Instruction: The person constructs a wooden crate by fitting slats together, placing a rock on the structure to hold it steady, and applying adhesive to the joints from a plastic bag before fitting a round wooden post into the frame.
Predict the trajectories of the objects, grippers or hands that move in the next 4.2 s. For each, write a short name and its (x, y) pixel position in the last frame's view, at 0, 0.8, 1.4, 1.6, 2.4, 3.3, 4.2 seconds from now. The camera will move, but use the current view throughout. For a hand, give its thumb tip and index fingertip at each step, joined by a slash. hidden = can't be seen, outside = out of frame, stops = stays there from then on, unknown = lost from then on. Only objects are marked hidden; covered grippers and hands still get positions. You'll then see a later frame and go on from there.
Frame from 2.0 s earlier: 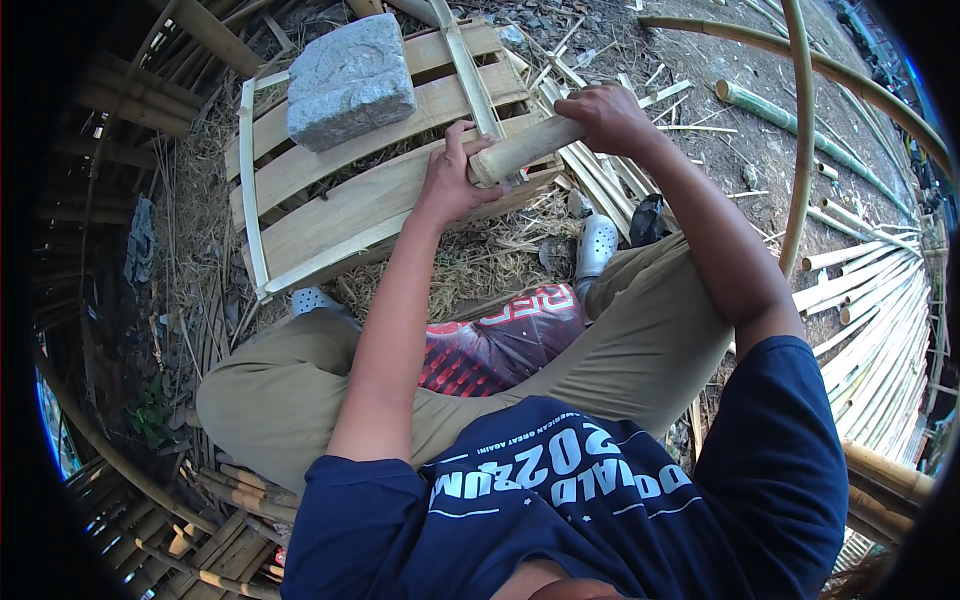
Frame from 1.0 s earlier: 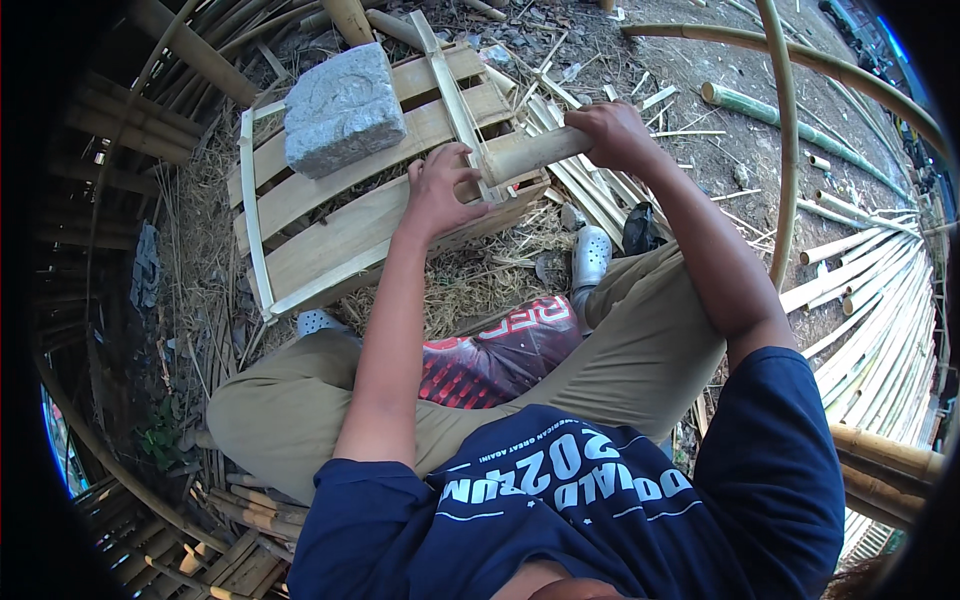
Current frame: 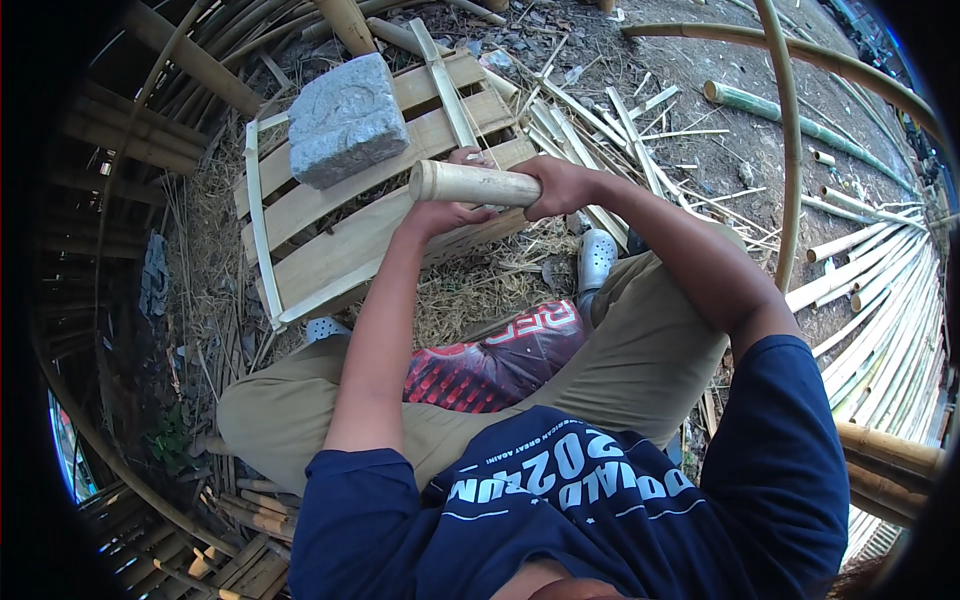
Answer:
short thick bamboo tube: (489, 186) (487, 187) (489, 184) (490, 183) (494, 181) (497, 182) (547, 171)
left hand: (498, 219)/(480, 150) (500, 215)/(486, 155) (494, 214)/(488, 158) (494, 216)/(493, 170) (495, 214)/(491, 165) (498, 213)/(496, 171) (497, 214)/(487, 173)
right hand: (532, 218)/(512, 197) (531, 216)/(511, 197) (534, 215)/(513, 197) (534, 215)/(513, 196) (535, 215)/(517, 197) (536, 215)/(516, 195) (597, 185)/(585, 164)

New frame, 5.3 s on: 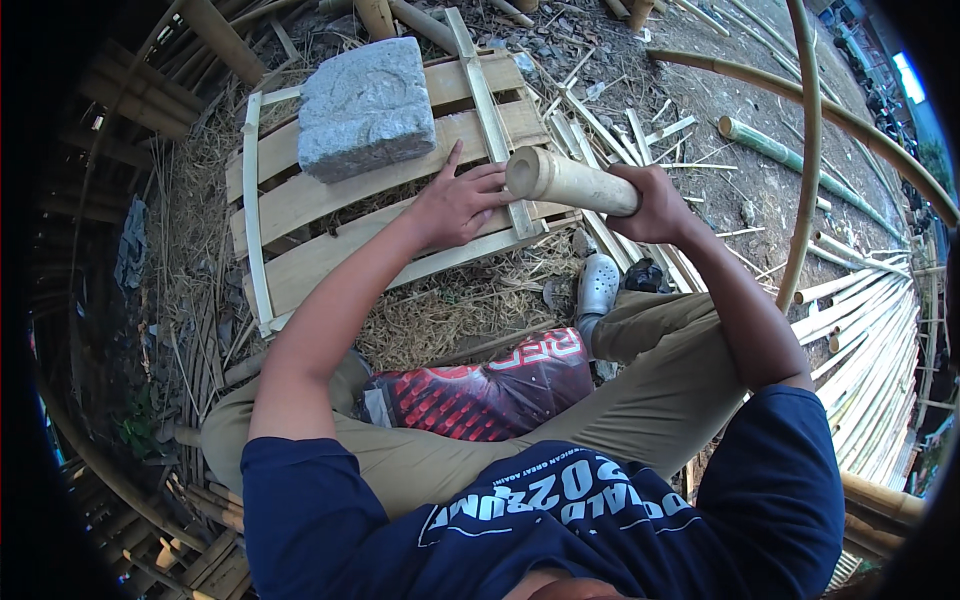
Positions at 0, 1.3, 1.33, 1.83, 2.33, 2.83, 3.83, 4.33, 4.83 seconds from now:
short thick bamboo tube: (582, 184) (571, 212) (569, 209) (573, 245) (580, 191) (577, 211) (587, 192) (573, 205) (515, 189)
left hand: (487, 213)/(519, 195) (493, 262)/(519, 196) (490, 262)/(518, 196) (488, 254)/(523, 190) (486, 255)/(519, 191) (484, 254)/(523, 192) (483, 258)/(514, 194) stops
right hand: (612, 222)/(607, 198) (607, 243)/(606, 218) (606, 242)/(604, 217) (612, 251)/(608, 230) (619, 223)/(618, 199) (624, 224)/(620, 205) (618, 232)/(618, 209) (605, 241)/(608, 216) (537, 240)/(551, 199)

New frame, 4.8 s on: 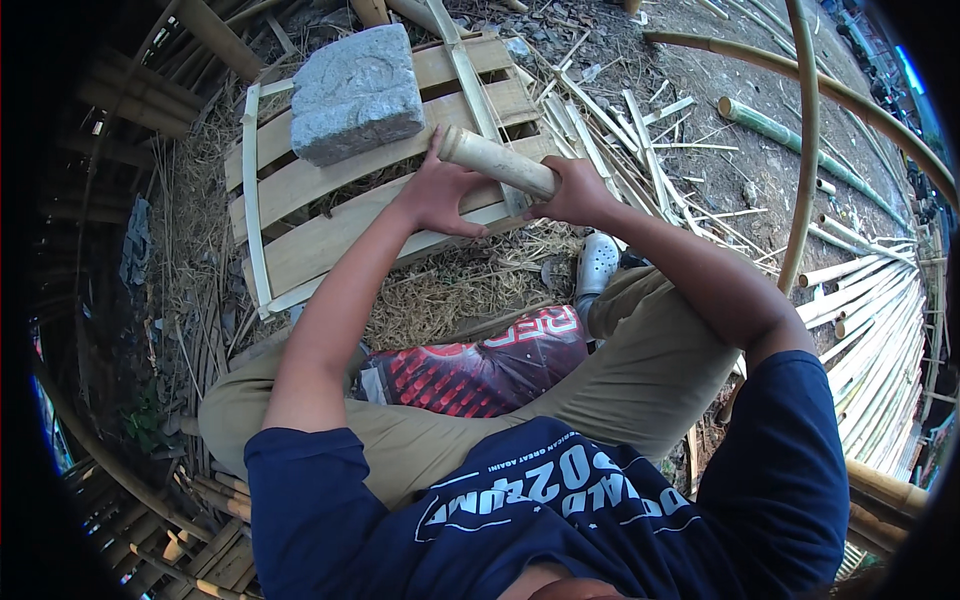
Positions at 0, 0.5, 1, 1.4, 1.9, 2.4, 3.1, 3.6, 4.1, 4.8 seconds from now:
short thick bamboo tube: (507, 167) (518, 167) (513, 160) (513, 160) (553, 149) (565, 181) (561, 180) (563, 167) (569, 181) (565, 176)
left hand: (482, 239)/(506, 168) (521, 234)/(519, 182) (517, 220)/(505, 181) (519, 217)/(504, 180) (513, 214)/(503, 175) (509, 212)/(510, 155) (509, 215)/(513, 165) (511, 219)/(511, 153) (511, 218)/(507, 146) (511, 217)/(510, 153)
right hand: (530, 216)/(544, 176) (535, 215)/(542, 182) (530, 209)/(541, 181) (530, 208)/(542, 180) (591, 188)/(592, 163) (613, 201)/(604, 180) (611, 203)/(600, 181) (612, 196)/(599, 175) (621, 184)/(608, 165) (622, 174)/(604, 158)

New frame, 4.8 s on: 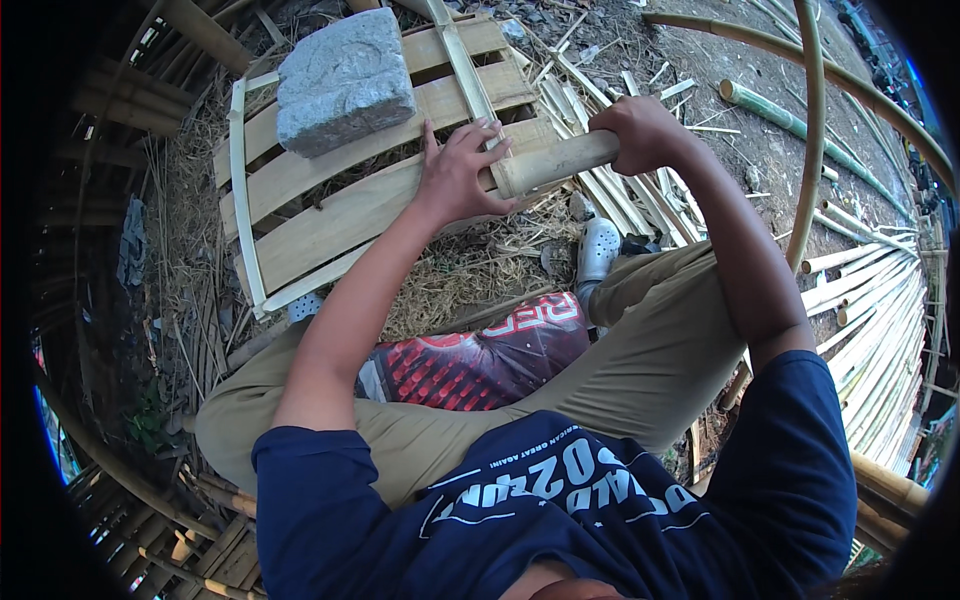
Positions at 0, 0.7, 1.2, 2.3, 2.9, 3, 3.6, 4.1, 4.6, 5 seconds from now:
short thick bamboo tube: (562, 159) (558, 153) (556, 152) (558, 156) (554, 128) (546, 143) (541, 152) (539, 118) (537, 120) (545, 126)
left hand: (506, 202)/(505, 136) (510, 203)/(500, 141) (508, 199)/(499, 138) (508, 200)/(487, 101) (511, 202)/(479, 99) (509, 202)/(474, 99) (509, 203)/(473, 100) (504, 201)/(479, 101) (509, 204)/(477, 99) (511, 199)/(461, 94)
right hand: (621, 157)/(603, 140) (624, 152)/(603, 137) (616, 154)/(595, 138) (624, 149)/(601, 135) (610, 122)/(595, 108) (597, 120)/(588, 109) (586, 122)/(572, 110) (590, 122)/(575, 107) (592, 116)/(574, 100) (596, 114)/(583, 103)

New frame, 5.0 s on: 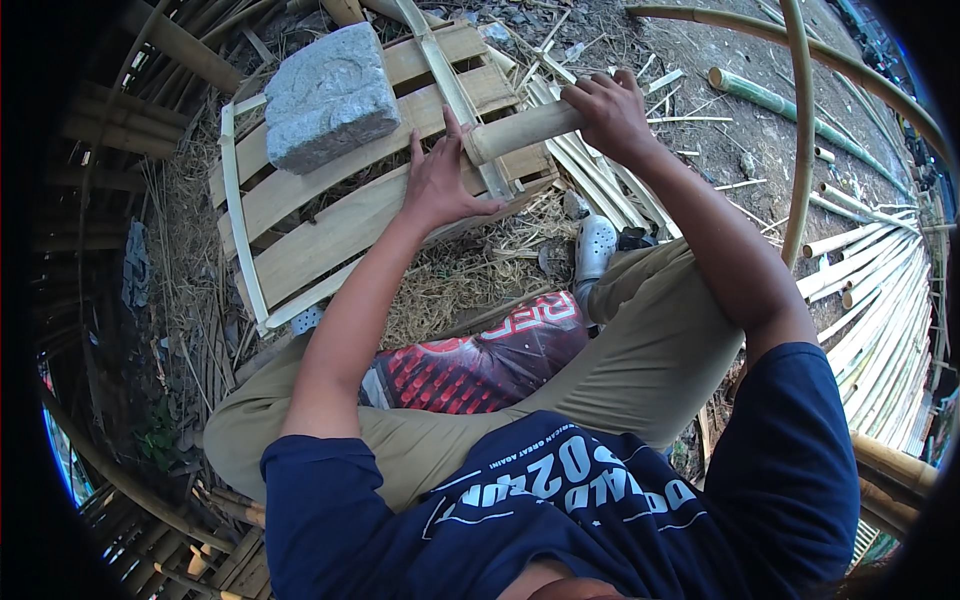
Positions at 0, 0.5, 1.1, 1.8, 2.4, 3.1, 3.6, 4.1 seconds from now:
short thick bamboo tube: (530, 127) (534, 139) (549, 124) (533, 166) (567, 125) (526, 218) (566, 170) (498, 246)
left hand: (501, 202)/(443, 103) (501, 202)/(439, 101) (499, 201)/(476, 145) (498, 202)/(482, 146) (500, 204)/(482, 142) (500, 198)/(457, 114) (486, 207)/(474, 148) (488, 199)/(472, 131)
right hand: (579, 111)/(566, 101) (584, 119)/(570, 113) (608, 132)/(597, 118) (591, 131)/(581, 134) (609, 194)/(611, 169) (519, 270)/(534, 260) (548, 212)/(556, 206) (501, 294)/(502, 291)

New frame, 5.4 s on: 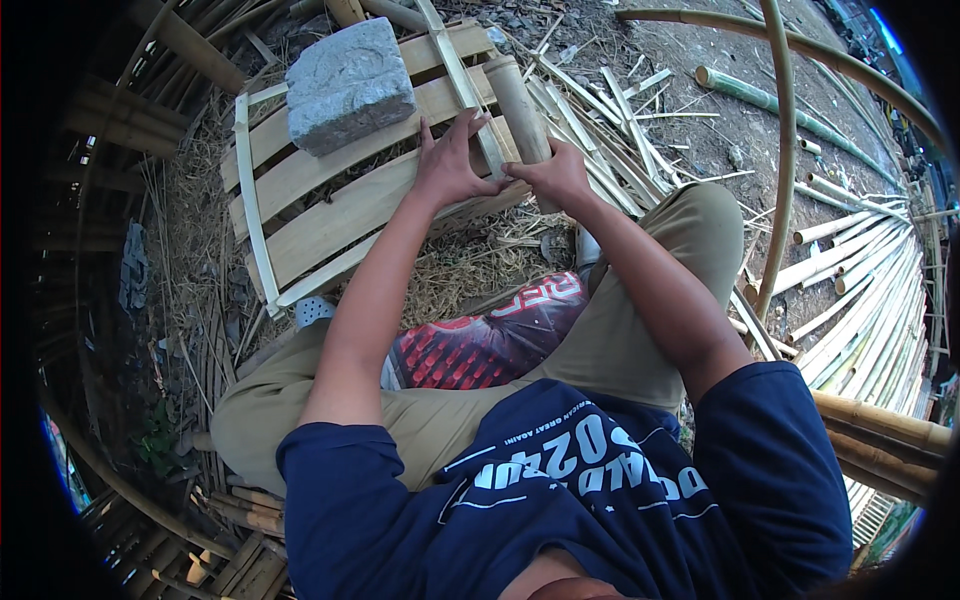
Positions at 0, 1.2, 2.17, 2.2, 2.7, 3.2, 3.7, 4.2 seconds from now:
short thick bamboo tube: (523, 123) (529, 127) (579, 154) (572, 162) (565, 162) (565, 162) (552, 182) (563, 171)
left hand: (502, 189)/(478, 111) (513, 184)/(497, 142) (511, 185)/(485, 119) (513, 185)/(484, 116) (512, 186)/(477, 111) (513, 184)/(478, 109) (513, 186)/(493, 126) (505, 188)/(497, 125)
right hand: (504, 172)/(530, 154) (515, 169)/(532, 157) (573, 220)/(585, 202) (573, 224)/(586, 205) (569, 225)/(590, 205) (574, 224)/(599, 205) (572, 236)/(594, 215) (571, 231)/(592, 208)

